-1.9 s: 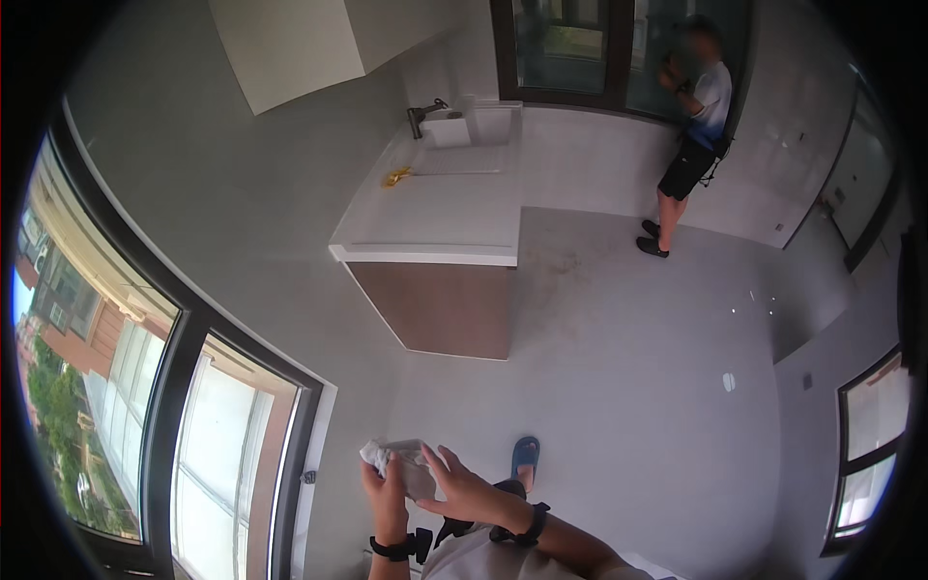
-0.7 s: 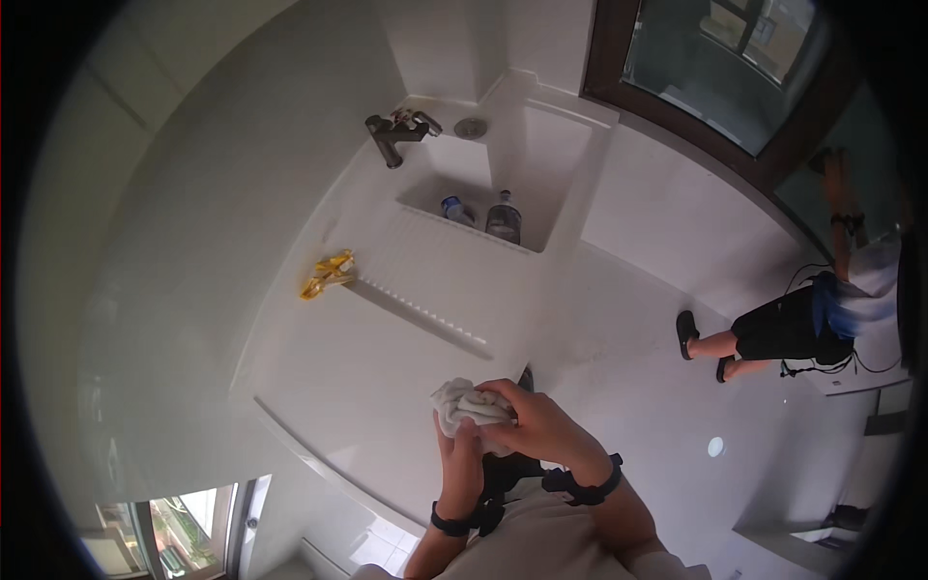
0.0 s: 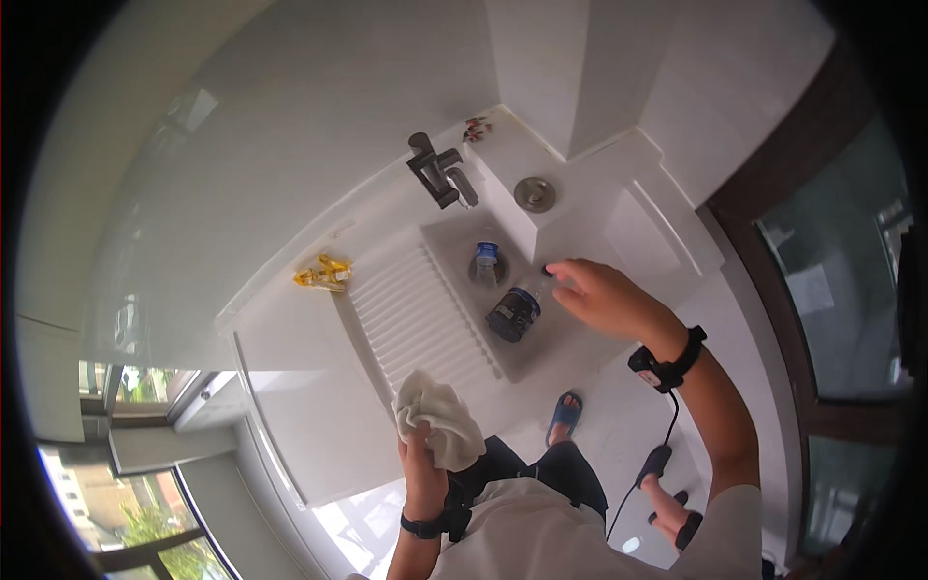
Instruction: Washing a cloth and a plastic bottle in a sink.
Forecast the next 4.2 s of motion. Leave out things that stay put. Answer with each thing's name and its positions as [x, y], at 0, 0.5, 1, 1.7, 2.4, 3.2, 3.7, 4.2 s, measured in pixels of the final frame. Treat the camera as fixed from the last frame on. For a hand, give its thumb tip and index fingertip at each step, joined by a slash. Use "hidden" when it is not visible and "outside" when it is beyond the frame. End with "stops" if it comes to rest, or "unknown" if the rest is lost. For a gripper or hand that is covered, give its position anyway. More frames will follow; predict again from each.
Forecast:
white cloth: [438, 419] [458, 443] [454, 455] [486, 444] [464, 458] [452, 440] [455, 442] [452, 451]
small clear bottle with blue label: [487, 261] [487, 261] [487, 261] [487, 261] [485, 261] [559, 286] [581, 254] [581, 254]
round metal drain stopper: [535, 194] [535, 194] [532, 195] [497, 300] [497, 300] [497, 300] [501, 306] hidden
left hand: [426, 425]/[422, 401] [444, 464]/[433, 441] [446, 471]/[433, 450] [479, 457]/[459, 445] [458, 473]/[447, 463] [444, 455]/[432, 439] [447, 458]/[436, 446] [441, 467]/[438, 455]
right hand: [565, 285]/[556, 260] [508, 188]/[494, 178] [530, 166]/[517, 157] [562, 266]/[557, 260] [499, 295]/[487, 289] [600, 271]/[595, 269] [540, 307]/[531, 296] [536, 302]/[529, 291]

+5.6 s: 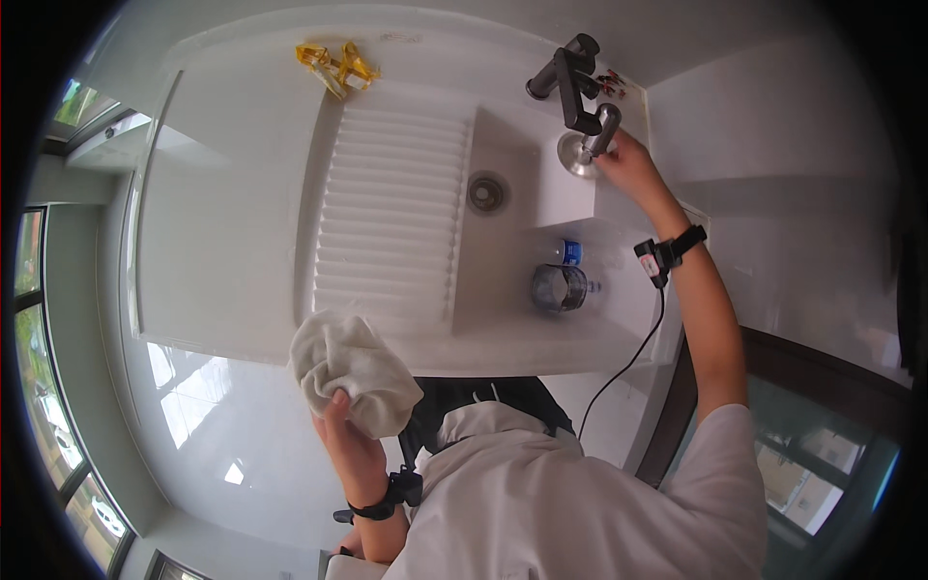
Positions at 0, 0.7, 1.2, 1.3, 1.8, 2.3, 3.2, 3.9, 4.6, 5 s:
white cloth: [355, 371] [343, 385] [343, 384] [347, 382] [341, 383] [352, 361] [367, 392] [392, 388] [436, 369] [425, 366]
large cut plastic bottle with dark label: [560, 289] [560, 289] [560, 289] [560, 289] [560, 289] [560, 289] [560, 289] [560, 252] [591, 212] [583, 212]
round metal drain stopper: [580, 152] [486, 190] [477, 187] [484, 188] [484, 188] [489, 196] stops
left hand: [335, 395]/[326, 359] [325, 410]/[320, 387] [323, 413]/[322, 392] [322, 408]/[322, 384] [317, 411]/[317, 387] [328, 388]/[323, 351] [338, 417]/[337, 376] [374, 409]/[365, 359] [414, 384]/[414, 324] [408, 381]/[398, 326]
right hand: [595, 149]/[592, 136] [500, 188]/[495, 171] [476, 192]/[485, 178] [489, 193]/[493, 182] [487, 196]/[490, 187] [587, 209]/[581, 196] [593, 281]/[593, 260] [537, 267]/[561, 223] [533, 211]/[573, 173] [533, 208]/[573, 170]

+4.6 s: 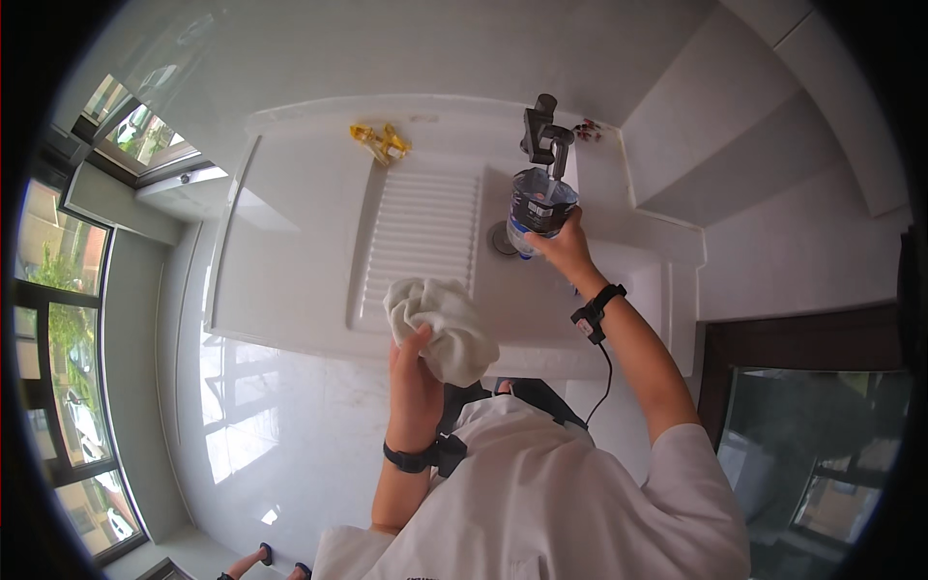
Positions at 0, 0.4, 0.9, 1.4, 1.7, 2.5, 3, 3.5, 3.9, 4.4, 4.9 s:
white cloth: [442, 328] [436, 329] [428, 330] [421, 331] [419, 332] [421, 329] [427, 324] [443, 315] [440, 311] [433, 315] [422, 319]
large cut plastic bottle with dark label: [541, 207] [539, 209] [541, 208] [543, 207] [540, 208] [556, 217] [642, 288] [685, 326] [695, 334] [691, 318] [593, 260]

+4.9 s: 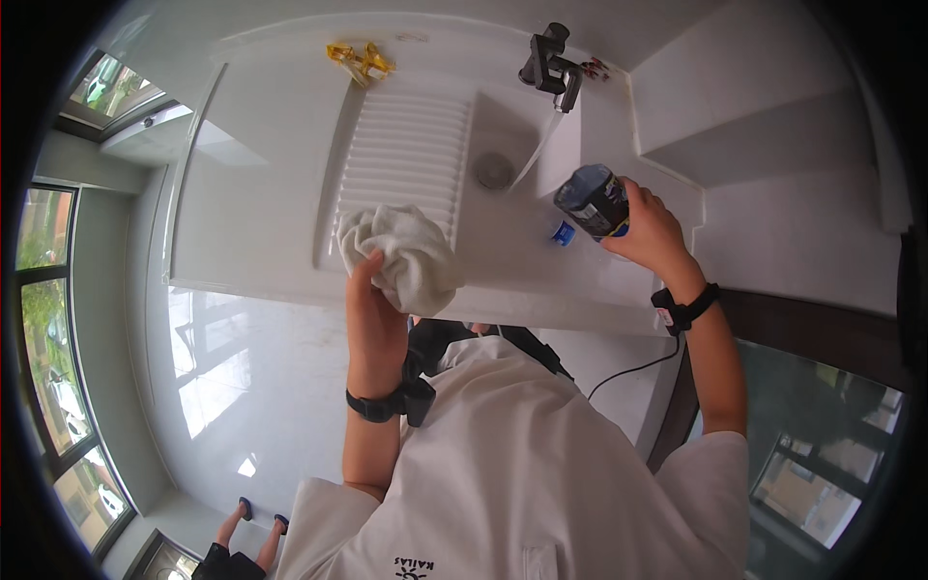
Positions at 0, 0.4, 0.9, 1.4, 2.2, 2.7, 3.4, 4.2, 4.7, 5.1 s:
white cloth: [402, 257] [377, 271] [377, 279] [379, 275] [380, 279] [379, 278] [380, 274] [400, 266] [390, 273] [385, 278]
large cut plastic bottle with dark label: [594, 203] [554, 139] [554, 129] [556, 125] [552, 127] [553, 129] [562, 149] [605, 260] [598, 250] [596, 233]
left hand: [375, 254]/[389, 229] [349, 274]/[360, 245] [347, 282]/[359, 253] [350, 277]/[364, 247] [351, 279]/[364, 252] [347, 278]/[363, 254] [353, 274]/[365, 244] [373, 264]/[384, 239] [359, 271]/[373, 250] [355, 275]/[370, 254]
right hand: [613, 239]/[622, 180] [539, 164]/[570, 137] [536, 148]/[555, 119] [539, 143]/[563, 117] [535, 147]/[558, 119] [537, 149]/[563, 125] [554, 175]/[583, 148] [627, 280]/[622, 239] [623, 270]/[609, 230] [618, 254]/[595, 204]

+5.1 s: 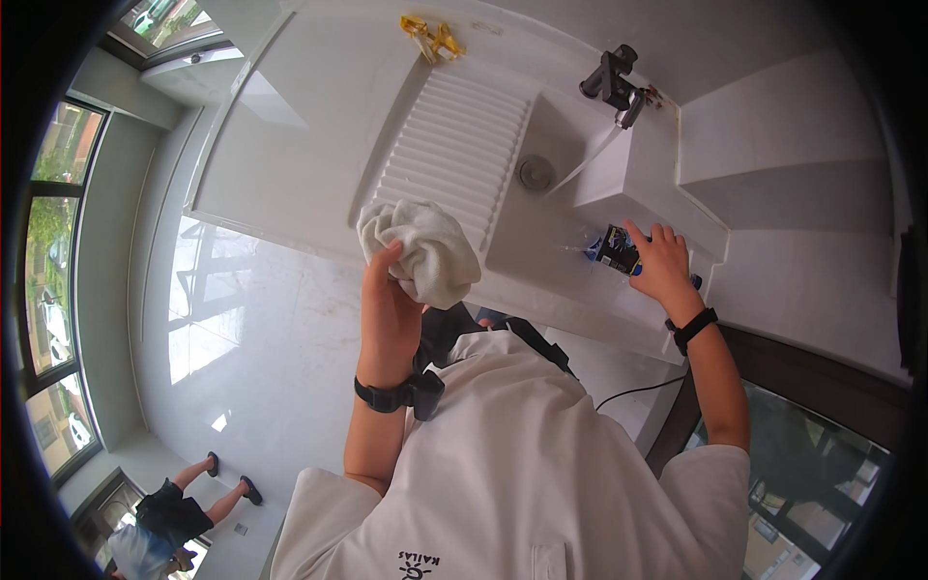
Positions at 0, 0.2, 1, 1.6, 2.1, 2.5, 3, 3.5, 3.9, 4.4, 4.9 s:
white cloth: [420, 251] [424, 249] [447, 225] [615, 112] [607, 141] [583, 149] [568, 155] [540, 154] [560, 160] [572, 169] [571, 166]
large cut plastic bottle with dark label: [624, 252] [635, 231] [583, 156] [575, 169] [558, 168] [554, 187] [555, 185] [556, 183] [560, 190] [567, 173] [561, 173]
left hand: [394, 240]/[408, 224] [395, 242]/[410, 222] [434, 227]/[434, 197] [609, 127]/[597, 85] [584, 134]/[576, 99] [565, 160]/[542, 136] [572, 151]/[562, 153] [539, 155]/[542, 146] [548, 157]/[547, 149] [573, 167]/[567, 156] [543, 162]/[546, 160]
right hand: [640, 277]/[628, 224] [647, 259]/[642, 203] [566, 174]/[605, 161] [560, 174]/[604, 160] [560, 169]/[605, 157] [556, 183]/[596, 168] [552, 191]/[584, 173] [548, 188]/[585, 157] [574, 170]/[588, 176] [578, 180]/[566, 175] [585, 173]/[565, 181]

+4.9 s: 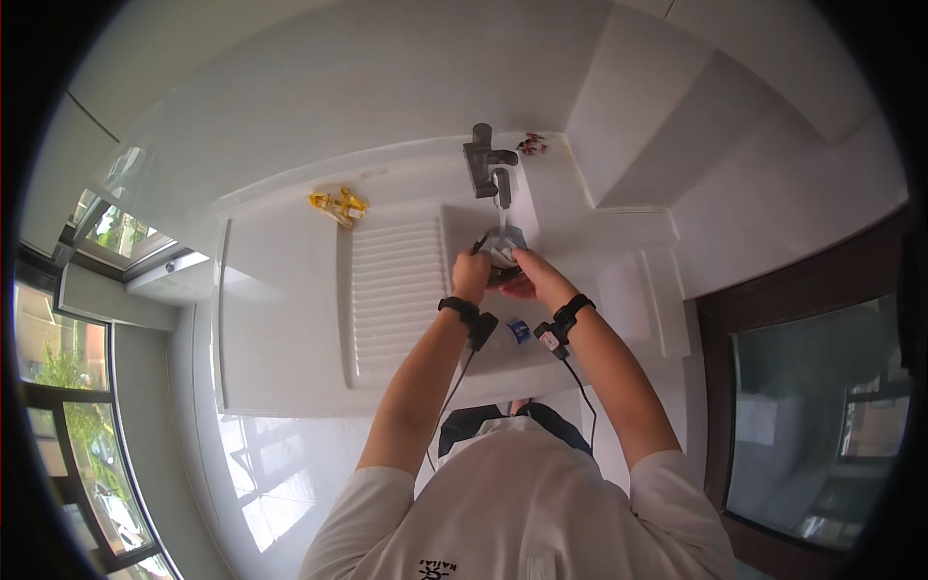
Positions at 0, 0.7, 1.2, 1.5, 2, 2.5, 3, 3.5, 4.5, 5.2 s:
white cloth: [502, 249] [485, 248] [481, 250] [483, 260] [487, 276] [487, 276] [487, 286] [496, 269] [499, 241] [496, 260]
large cut plastic bottle with dark label: [500, 257] [483, 255] [481, 260] [483, 257] [529, 305] [356, 294] [353, 281] stops
left hand: [479, 258]/[483, 253] [477, 264]/[475, 255] [473, 264]/[472, 260] [475, 262]/[471, 265] [514, 308]/[495, 297] [376, 318]/[346, 317] [433, 315]/[422, 299] [496, 273]/[475, 276] [479, 243]/[477, 249] [469, 246]/[467, 247]
right hand: [511, 252]/[501, 266] [495, 258]/[492, 262] [497, 252]/[491, 270] [499, 253]/[491, 271] [555, 299]/[550, 305] [523, 318]/[522, 310] [516, 289]/[522, 295] [515, 285]/[516, 301] [521, 247]/[527, 273] [520, 253]/[527, 272]

